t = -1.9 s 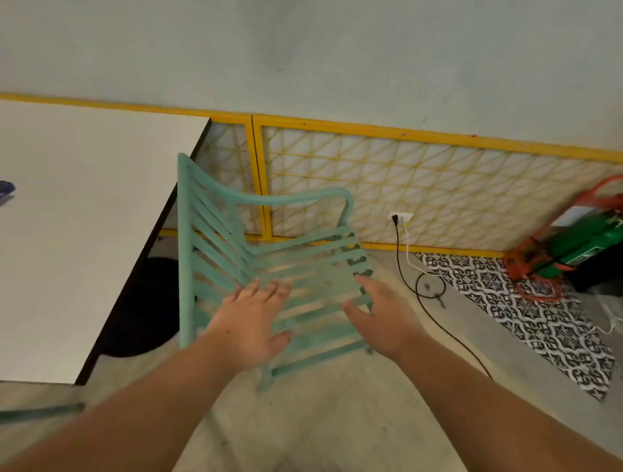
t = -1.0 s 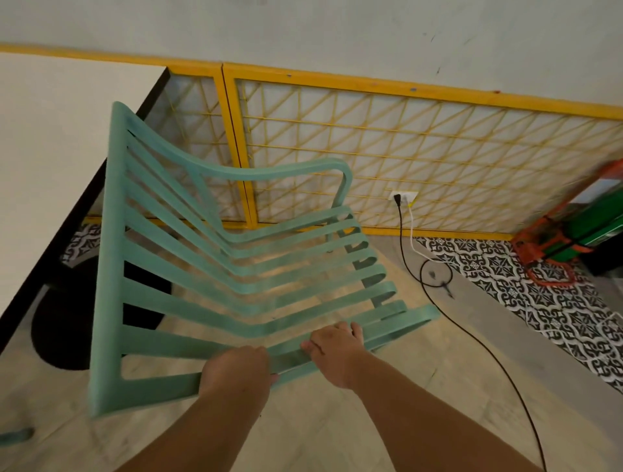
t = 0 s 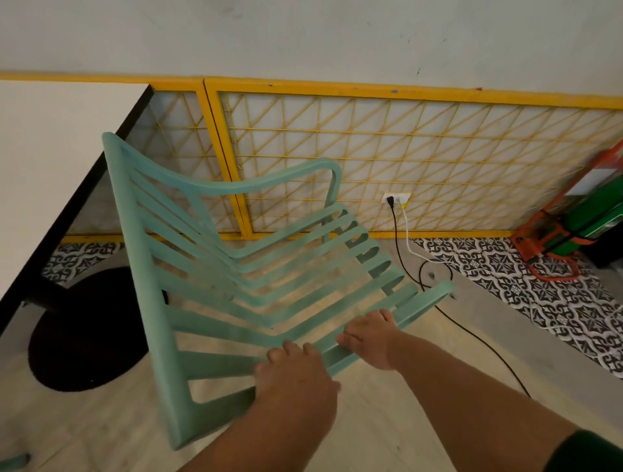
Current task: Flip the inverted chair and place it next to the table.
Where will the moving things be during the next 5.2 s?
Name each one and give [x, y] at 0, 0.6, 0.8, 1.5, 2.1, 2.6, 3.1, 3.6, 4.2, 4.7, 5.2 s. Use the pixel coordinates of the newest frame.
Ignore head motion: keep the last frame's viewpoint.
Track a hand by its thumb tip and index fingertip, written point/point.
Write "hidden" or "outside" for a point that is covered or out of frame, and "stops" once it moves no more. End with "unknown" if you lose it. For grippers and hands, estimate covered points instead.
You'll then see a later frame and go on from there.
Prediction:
mint green slatted armchair: [263, 287] [254, 287] [248, 291] [240, 288] [269, 296] [294, 285] [285, 281] [263, 262] [266, 265] [265, 265] [267, 277]
left hand: [329, 378]/[302, 347] [177, 303]/[151, 304] [178, 297]/[151, 303] [174, 291]/[144, 307] [233, 320]/[208, 343] [289, 327]/[262, 359] [260, 326]/[218, 301] [243, 330]/[180, 297] [251, 323]/[180, 300] [260, 326]/[182, 304] [298, 338]/[203, 342]
right hand: [338, 332]/[355, 346] [350, 327]/[345, 314] [299, 344]/[319, 345] [233, 385]/[235, 400] [292, 416]/[284, 408] [346, 387]/[347, 397] [252, 368]/[290, 394] [249, 365]/[289, 396] [253, 359]/[293, 394] [264, 359]/[309, 390] [313, 369]/[363, 387]

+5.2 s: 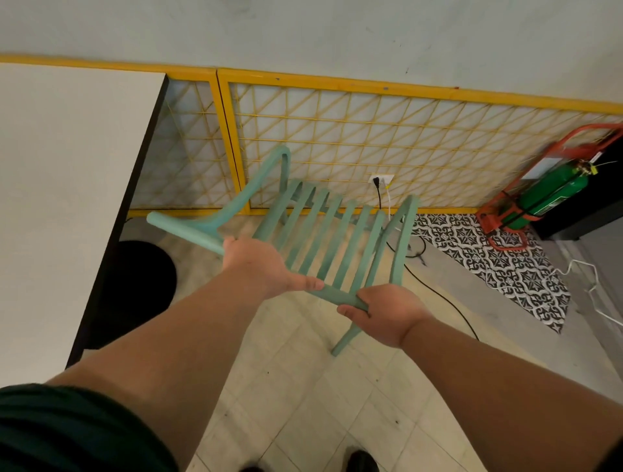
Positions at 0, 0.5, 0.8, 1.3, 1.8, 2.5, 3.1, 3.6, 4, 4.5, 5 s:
mint green slatted armchair: [307, 248] [310, 244] [310, 246] [302, 244] [298, 244] [308, 254] [311, 250] [304, 250] [304, 249] [310, 252] [319, 269]
left hand: [331, 285]/[263, 291] [346, 297]/[283, 295] [288, 289]/[234, 282] [286, 288]/[237, 278] [291, 288]/[236, 282] [341, 301]/[284, 313] [274, 310]/[251, 308] [260, 307]/[249, 306] [267, 304]/[252, 307] [295, 316]/[283, 323] [341, 338]/[324, 339]
right hand: [337, 305]/[367, 316] [358, 306]/[388, 310] [358, 301]/[384, 306] [292, 279]/[336, 298] [297, 283]/[339, 295] [349, 294]/[385, 285] [358, 290]/[384, 280] [317, 268]/[334, 287] [320, 267]/[337, 284] [341, 272]/[360, 286] [370, 281]/[390, 292]

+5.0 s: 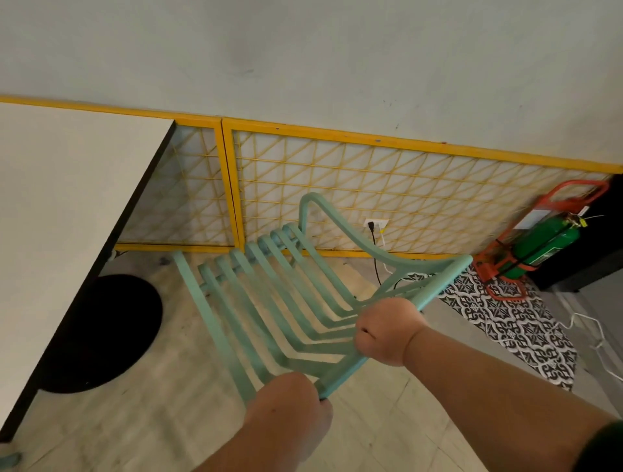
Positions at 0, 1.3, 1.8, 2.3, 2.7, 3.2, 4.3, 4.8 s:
mint green slatted armchair: [302, 311] [303, 324] [312, 343] [324, 336] [325, 323] [325, 324] [317, 327] [308, 312]
left hand: [321, 391]/[303, 391] [333, 384]/[320, 394] [382, 406]/[368, 438] [414, 384]/[405, 415] [354, 380]/[333, 366] [308, 393]/[269, 386] [309, 386]/[274, 390] [316, 370]/[276, 372]
right hand: [355, 328]/[376, 340] [357, 331]/[378, 302] [390, 342]/[393, 320] [409, 324]/[406, 302] [408, 315]/[405, 296] [407, 310]/[410, 289] [356, 385]/[393, 388] [364, 346]/[396, 343]

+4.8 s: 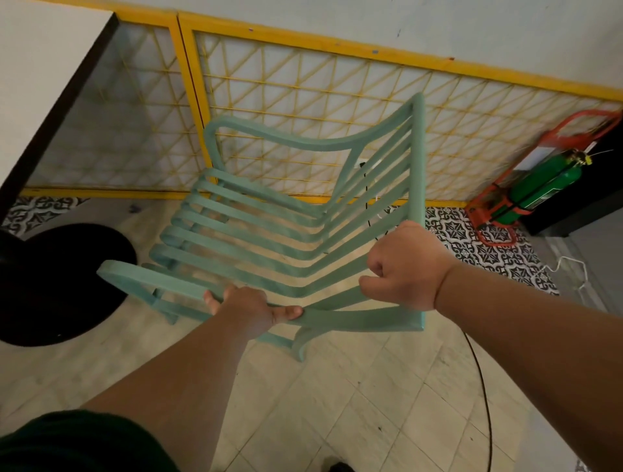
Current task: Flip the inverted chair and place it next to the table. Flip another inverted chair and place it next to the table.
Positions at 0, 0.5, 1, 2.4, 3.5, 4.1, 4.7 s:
mint green slatted armchair: [292, 238] [284, 231] [287, 230] [296, 218] [298, 206] stops
left hand: [303, 307]/[258, 313] [313, 291]/[263, 301] [251, 292]/[210, 291] [272, 282]/[234, 283] [192, 256]/[165, 219] outside unknown
right hand: [360, 271]/[399, 267] [370, 246]/[402, 235] [361, 251]/[399, 241] [346, 279]/[363, 269] [313, 271]/[332, 244] [273, 293]/[329, 217] outside/[85, 379]

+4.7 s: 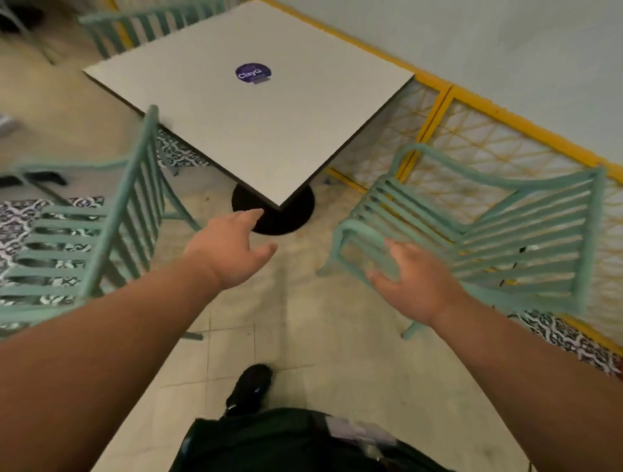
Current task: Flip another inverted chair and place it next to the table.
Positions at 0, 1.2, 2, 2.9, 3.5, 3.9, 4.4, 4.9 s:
mint green slatted armchair: [92, 243] [92, 243] [75, 251] [87, 253] [83, 253] [77, 254] [76, 252] [37, 253]
left hand: [275, 241]/[258, 205] [20, 288]/[20, 251] [63, 318]/[77, 293] [89, 318]/[79, 316] [62, 325]/[53, 323] [41, 317]/[33, 314] [18, 308]/[24, 301] outside/[24, 318]
right hand: [365, 269]/[387, 240] [60, 273]/[103, 233] [92, 269]/[103, 237] [100, 255]/[94, 253] [73, 278]/[66, 273] [36, 285]/[34, 278] [11, 285]/[23, 272] outside/[6, 282]

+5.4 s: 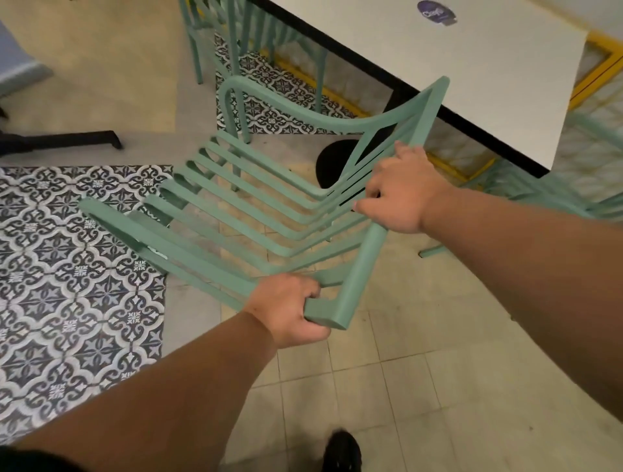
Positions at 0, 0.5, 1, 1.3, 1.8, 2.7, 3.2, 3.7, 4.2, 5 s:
mint green slatted armchair: [287, 219] [291, 218] [285, 240] [281, 245] [279, 235] [307, 228] [301, 233] [300, 227] [304, 213] [300, 208]
left hand: [326, 325]/[304, 315] [324, 325]/[304, 315] [293, 354]/[277, 339] [243, 356]/[230, 340] [264, 276]/[265, 278] [315, 290]/[315, 298] [303, 304]/[299, 308] [241, 300]/[236, 298] [225, 265]/[215, 264] [241, 263]/[227, 250]
right hand: [353, 202]/[374, 215] [359, 192]/[381, 212] [353, 223]/[379, 252] [326, 240]/[356, 270] [315, 242]/[344, 271] [380, 206]/[417, 222] [386, 228]/[422, 245] [356, 243]/[391, 266] [345, 230]/[374, 262] [360, 243]/[375, 234]

